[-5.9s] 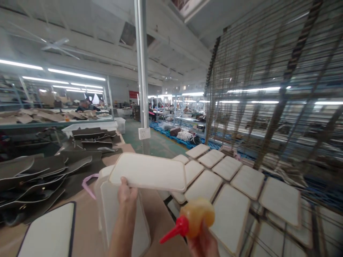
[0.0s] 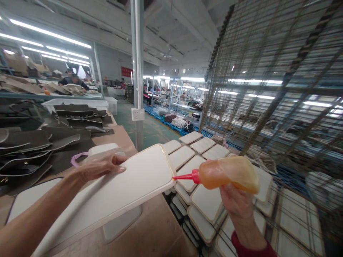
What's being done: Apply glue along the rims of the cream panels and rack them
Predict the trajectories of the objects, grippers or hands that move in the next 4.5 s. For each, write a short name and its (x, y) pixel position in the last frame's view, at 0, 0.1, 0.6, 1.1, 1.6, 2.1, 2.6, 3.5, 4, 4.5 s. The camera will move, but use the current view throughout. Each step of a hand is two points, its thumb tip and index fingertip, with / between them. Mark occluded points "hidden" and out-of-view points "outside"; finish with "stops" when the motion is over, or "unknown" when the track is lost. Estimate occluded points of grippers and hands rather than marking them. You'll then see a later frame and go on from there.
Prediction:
glue squeeze bottle with red nozzle: (225, 174) (224, 176) (220, 176) (218, 172) (212, 172) (206, 174) (202, 176) (200, 181) (199, 183) hidden
cream rounded rectangular panel: (118, 191) (119, 191) (131, 191) (134, 190) (136, 193) (135, 194) (136, 195) (141, 185) (145, 178) (147, 172)
left hand: (126, 171)/(134, 167) (128, 171)/(137, 169) (133, 172)/(142, 168) (135, 175)/(143, 170) (136, 174)/(143, 174) (138, 171)/(142, 173) (139, 167)/(142, 170) (147, 159)/(145, 162) (149, 155)/(147, 159) (149, 152)/(147, 155)
right hand: (222, 181)/(234, 159) (221, 181)/(232, 162) (215, 180)/(232, 168) (215, 174)/(230, 165) (209, 176)/(223, 165) (203, 177)/(212, 168) (199, 180)/(207, 172) (197, 185)/(202, 178) (196, 189)/(201, 177) unknown

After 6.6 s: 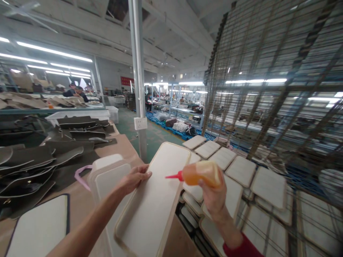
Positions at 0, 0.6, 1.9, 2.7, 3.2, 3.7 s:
glue squeeze bottle with red nozzle: (200, 173) (201, 169) (240, 189) outside outside outside
cream rounded rectangular panel: (153, 196) (156, 201) (192, 213) (263, 242) (265, 243) (267, 244)
left hand: (157, 176)/(158, 172) (158, 181)/(162, 177) (195, 190)/(196, 184) (253, 224)/(254, 220) unknown
right hand: (197, 180)/(210, 166) (197, 176)/(211, 166) (236, 197)/(247, 185) outside unknown

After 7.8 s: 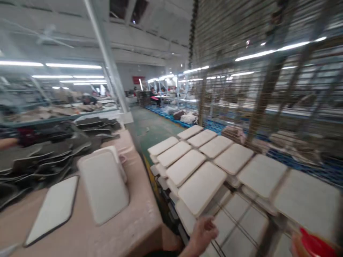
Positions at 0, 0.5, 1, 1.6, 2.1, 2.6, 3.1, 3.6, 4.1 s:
glue squeeze bottle with red nozzle: hidden hidden hidden (134, 147) (118, 163) (107, 170) (107, 171) (123, 169) (122, 163)
cream rounded rectangular panel: (105, 186) (98, 186) (85, 186) (34, 217) outside outside outside outside outside
left hand: (219, 231)/(213, 219) (93, 168)/(87, 161) (88, 166)/(87, 160) (95, 196)/(105, 195) (60, 242)/(64, 237) outside/(67, 252) outside/(72, 246) (59, 219)/(79, 215) (68, 204)/(76, 203)

